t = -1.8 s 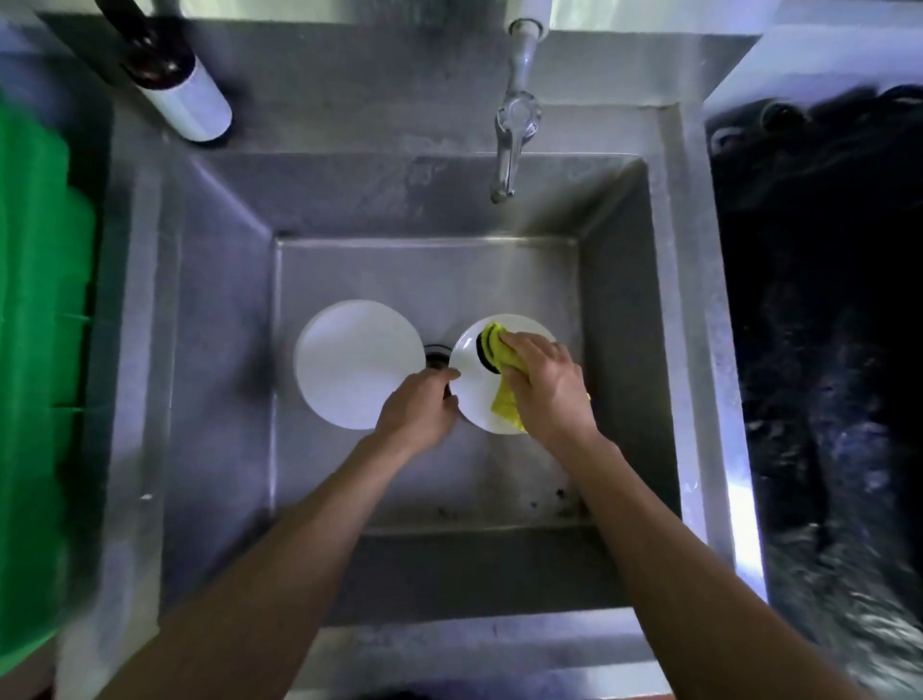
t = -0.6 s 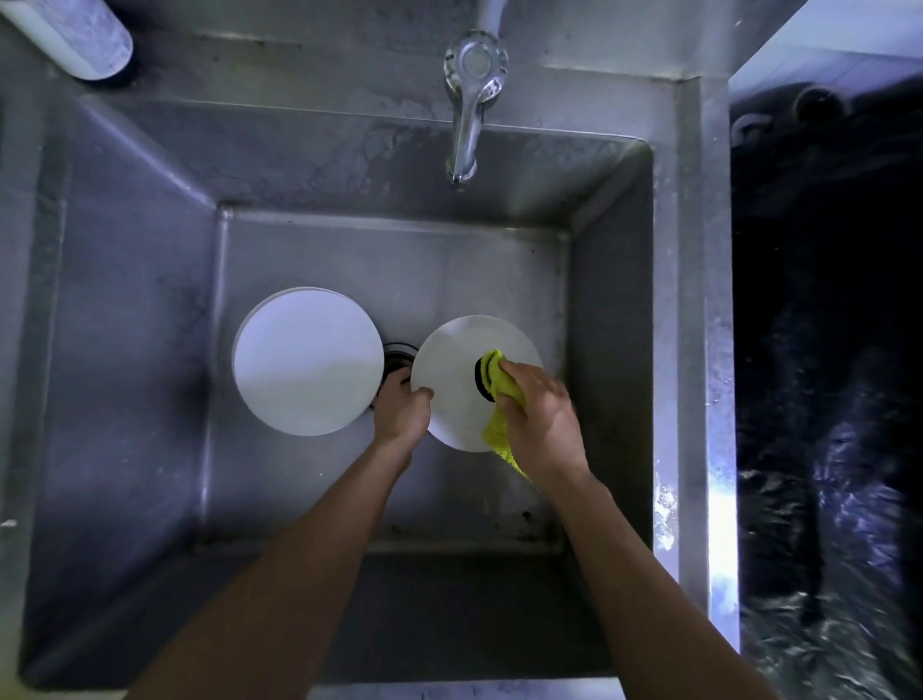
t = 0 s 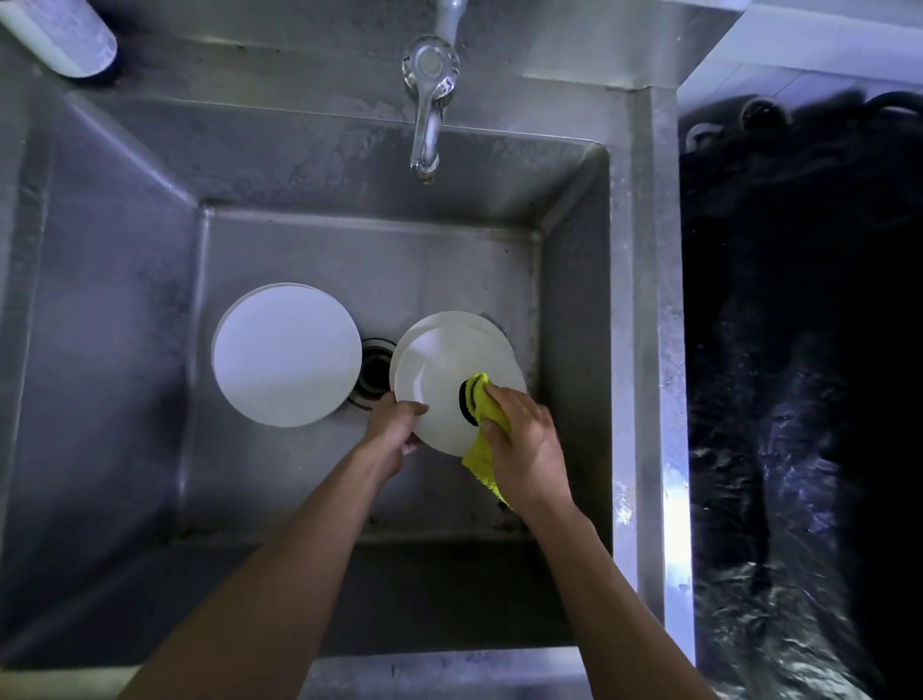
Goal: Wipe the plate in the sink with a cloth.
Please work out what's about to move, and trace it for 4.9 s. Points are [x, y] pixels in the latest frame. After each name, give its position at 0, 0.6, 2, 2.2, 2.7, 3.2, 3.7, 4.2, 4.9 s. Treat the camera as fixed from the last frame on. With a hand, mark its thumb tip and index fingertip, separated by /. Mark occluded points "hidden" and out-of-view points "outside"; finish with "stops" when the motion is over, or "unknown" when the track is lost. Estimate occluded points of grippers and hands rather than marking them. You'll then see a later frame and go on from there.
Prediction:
yellow cloth with black trim: [485, 430] [501, 432] [369, 407] [405, 355] [531, 392] [465, 510] [529, 467] [578, 424] [550, 403]
white round plate: [457, 390] [450, 405] [458, 588] [438, 595] [443, 548] [490, 479] [456, 495] [541, 608] [539, 614]
left hand: [423, 410]/[417, 393] [410, 434]/[417, 395] [309, 598]/[350, 502] [291, 610]/[324, 502] [329, 595]/[341, 495] [359, 507]/[368, 443] [333, 555]/[342, 471] [360, 645]/[378, 518] [375, 603]/[412, 540]
right hand: [492, 422]/[491, 387] [508, 427]/[501, 382] [351, 483]/[306, 354] [371, 419]/[353, 271] [499, 435]/[512, 307] [409, 579]/[417, 424] [492, 522]/[519, 398] [530, 483]/[518, 359] [506, 458]/[510, 328]

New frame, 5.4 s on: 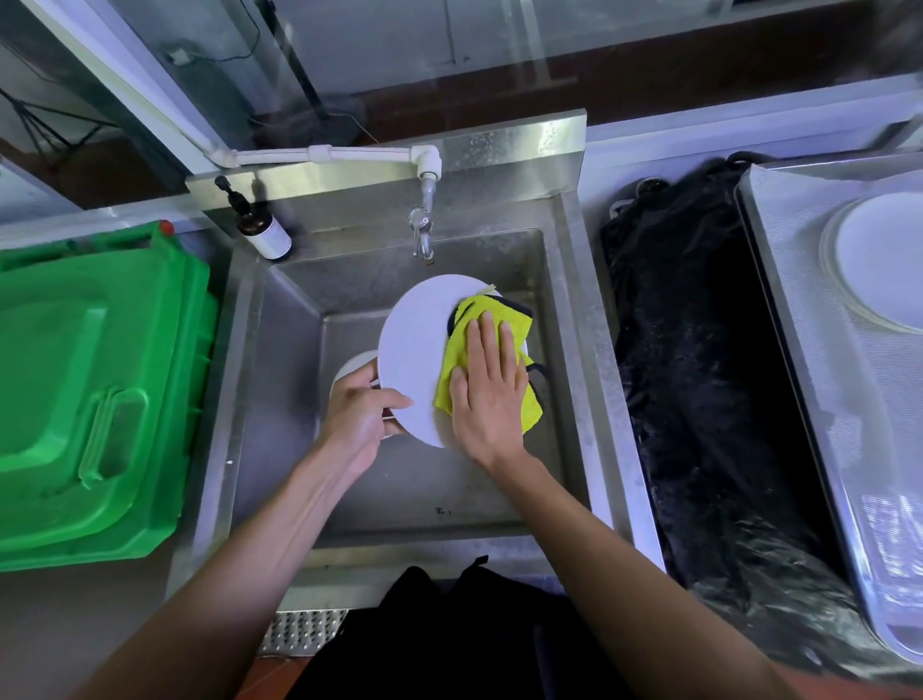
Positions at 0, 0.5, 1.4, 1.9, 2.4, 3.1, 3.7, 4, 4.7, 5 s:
yellow cloth with black trim: [486, 358] [468, 378] [490, 355] [466, 349] [510, 325] [496, 340] [448, 337] [468, 339] [491, 333] [503, 318]
white round plate: [453, 361] [437, 346] [430, 381] [432, 399] [460, 349] [437, 341] [432, 332] [437, 328] [430, 321] [435, 327]
left hand: [408, 407]/[415, 375] [395, 400]/[399, 363] [376, 409]/[396, 377] [379, 397]/[430, 371] [367, 350]/[386, 358] [405, 337]/[407, 331] [416, 343]/[420, 325] [422, 344]/[424, 323] [411, 351]/[416, 324] [410, 361]/[419, 332]
right hand: [465, 369]/[480, 322] [445, 396]/[462, 351] [489, 345]/[496, 309] [465, 352]/[456, 326] [522, 339]/[514, 310] [502, 366]/[480, 328] [450, 338]/[446, 309] [452, 348]/[448, 323] [489, 341]/[503, 308] [503, 330]/[518, 294]

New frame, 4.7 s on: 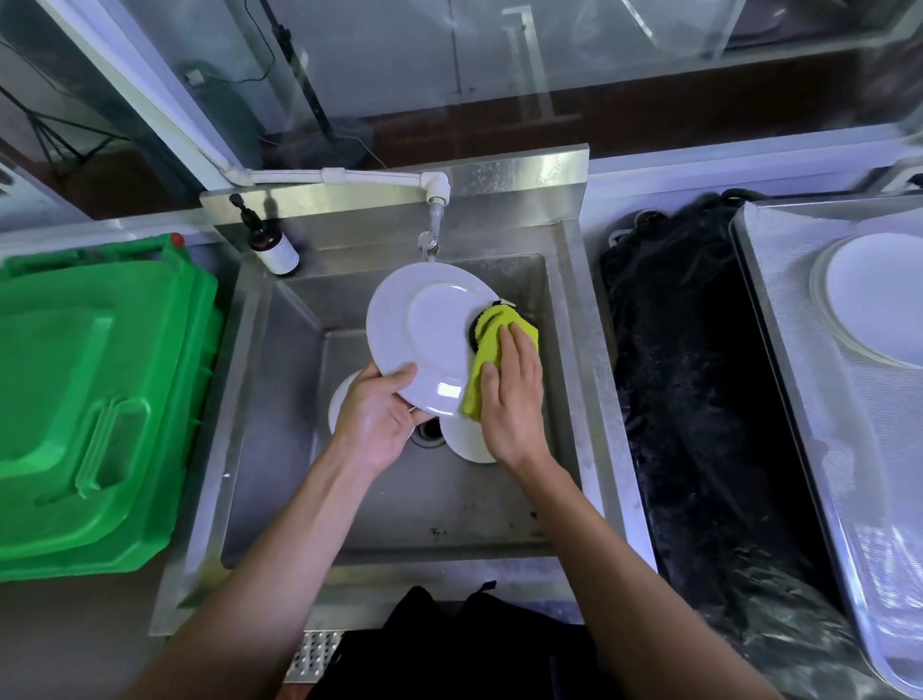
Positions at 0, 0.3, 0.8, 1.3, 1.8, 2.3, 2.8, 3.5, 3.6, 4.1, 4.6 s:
yellow cloth with black trim: [496, 354] [508, 340] [502, 324] [461, 332] [466, 336] [478, 337] [455, 358] [401, 385] [406, 383] [401, 367] [366, 367]
white round plate: [437, 341] [443, 346] [460, 377] [477, 399] [470, 402] [449, 392] [418, 372] [339, 375] [331, 377] [315, 395] [325, 434]
left hand: [419, 369]/[423, 343] [417, 379]/[428, 351] [427, 409]/[441, 383] [439, 417]/[454, 396] [436, 417]/[449, 395] [418, 424]/[427, 393] [394, 407]/[402, 382] [321, 419]/[341, 385] [316, 423]/[333, 391] [295, 439]/[308, 409] [295, 454]/[317, 428]
right hand: [494, 362]/[508, 330] [508, 351]/[523, 317] [508, 333]/[513, 294] [440, 360]/[424, 321] [459, 341]/[443, 307] [491, 340]/[490, 307] [435, 375]/[452, 331] [382, 403]/[419, 360] [387, 399]/[427, 359] [389, 378]/[422, 332] [346, 376]/[355, 336]

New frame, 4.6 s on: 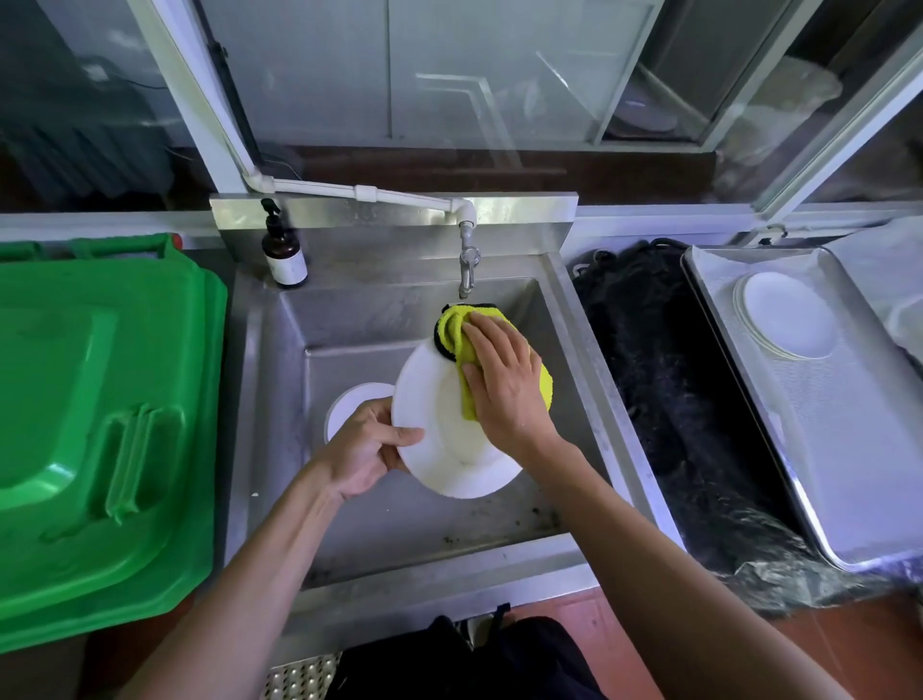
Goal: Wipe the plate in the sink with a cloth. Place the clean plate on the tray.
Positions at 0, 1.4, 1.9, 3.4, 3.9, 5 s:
yellow cloth with black trim: [485, 354] [838, 379] [875, 392] [850, 371] [664, 325] [496, 405]
white round plate: [466, 411] [754, 300] [788, 313] [772, 318] stops
left hand: [424, 437]/[440, 411] [749, 307]/[783, 298] [796, 323]/[821, 320] [755, 350]/[759, 337] [587, 361]/[590, 342] [459, 436]/[446, 423]
right hand: [469, 362]/[470, 327] [840, 379]/[839, 359] [865, 408]/[875, 379] [855, 378]/[848, 357] [673, 333]/[667, 309] [501, 401]/[494, 388]

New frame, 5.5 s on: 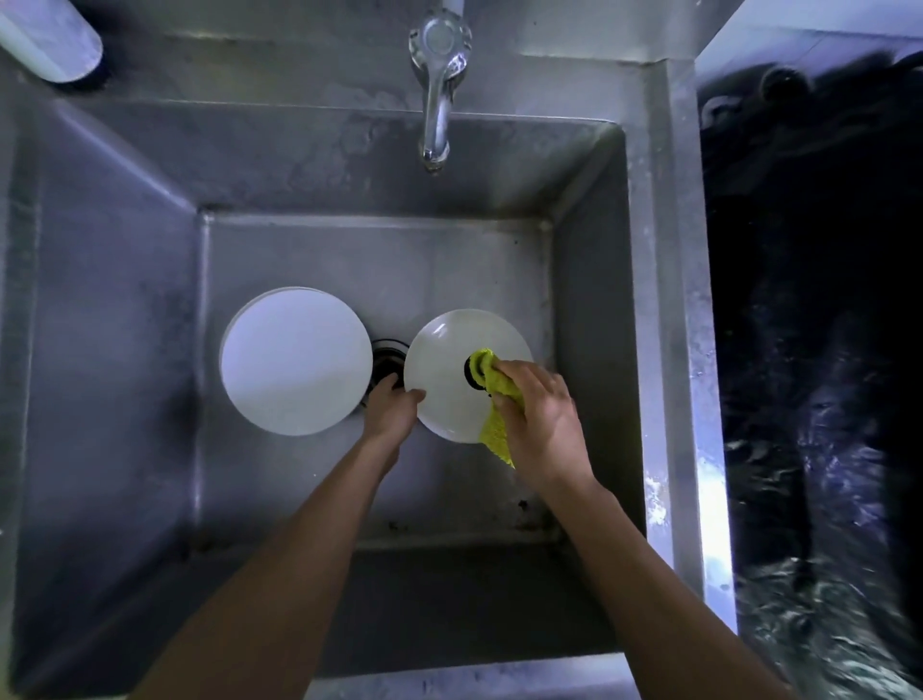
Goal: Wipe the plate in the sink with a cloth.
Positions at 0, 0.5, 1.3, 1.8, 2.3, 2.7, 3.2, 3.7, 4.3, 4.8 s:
yellow cloth with black trim: [496, 398] [509, 419] [515, 448] [521, 487] [578, 544] [593, 602] [733, 383] [693, 520] [510, 557] [437, 493]
white round plate: [469, 375] [479, 377] [509, 405] [518, 436] [573, 464] [607, 500] [580, 449] [564, 407] [404, 428] [376, 495]
left hand: [420, 396]/[408, 384] [443, 407]/[449, 377] [446, 515]/[461, 434] [416, 611]/[443, 486] [496, 685]/[514, 537] outside/[562, 655] outside/[544, 612] [520, 641]/[557, 571] outside/[261, 668] outside/[141, 685]
right hand: [503, 394]/[499, 364] [517, 413]/[510, 380] [515, 471]/[489, 404] [498, 587]/[447, 483] [563, 628]/[509, 481] [566, 673]/[495, 527] [710, 447]/[714, 261] [673, 602]/[679, 417] [481, 652]/[518, 472] [369, 573]/[385, 369]

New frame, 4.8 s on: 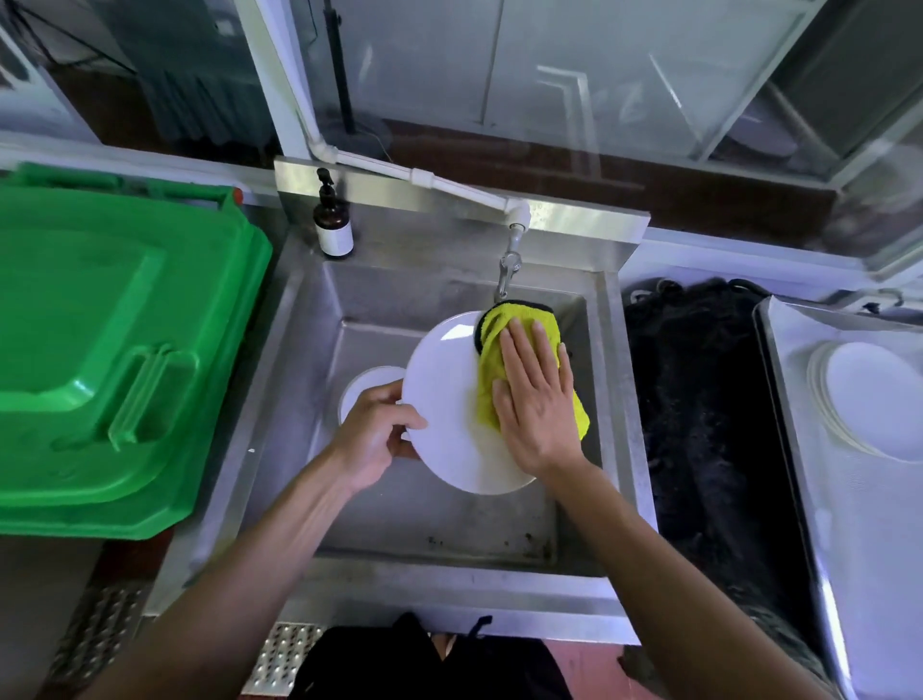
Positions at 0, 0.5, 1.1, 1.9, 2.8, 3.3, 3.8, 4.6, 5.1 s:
yellow cloth with black trim: [522, 361] [444, 373] [475, 398] [513, 403] [519, 410] [524, 420] [531, 407] [490, 428] [481, 402]
white round plate: [483, 403] [468, 424] [461, 379] [457, 380] [458, 431] [465, 430] [472, 409] [444, 386] [456, 384]
left hand: [423, 426]/[440, 403] [407, 437]/[427, 416] [414, 427]/[431, 393] [406, 425]/[420, 401] [400, 427]/[437, 406] [409, 412]/[474, 395] [421, 379]/[444, 424] [431, 391]/[438, 377] [441, 393]/[454, 384]
right hand: [504, 378]/[510, 331] [435, 397]/[432, 344] [457, 414]/[484, 372] [508, 396]/[557, 374] [512, 404]/[535, 363] [520, 418]/[535, 398] [530, 425]/[541, 402] [485, 429]/[498, 383] [479, 403]/[487, 376]

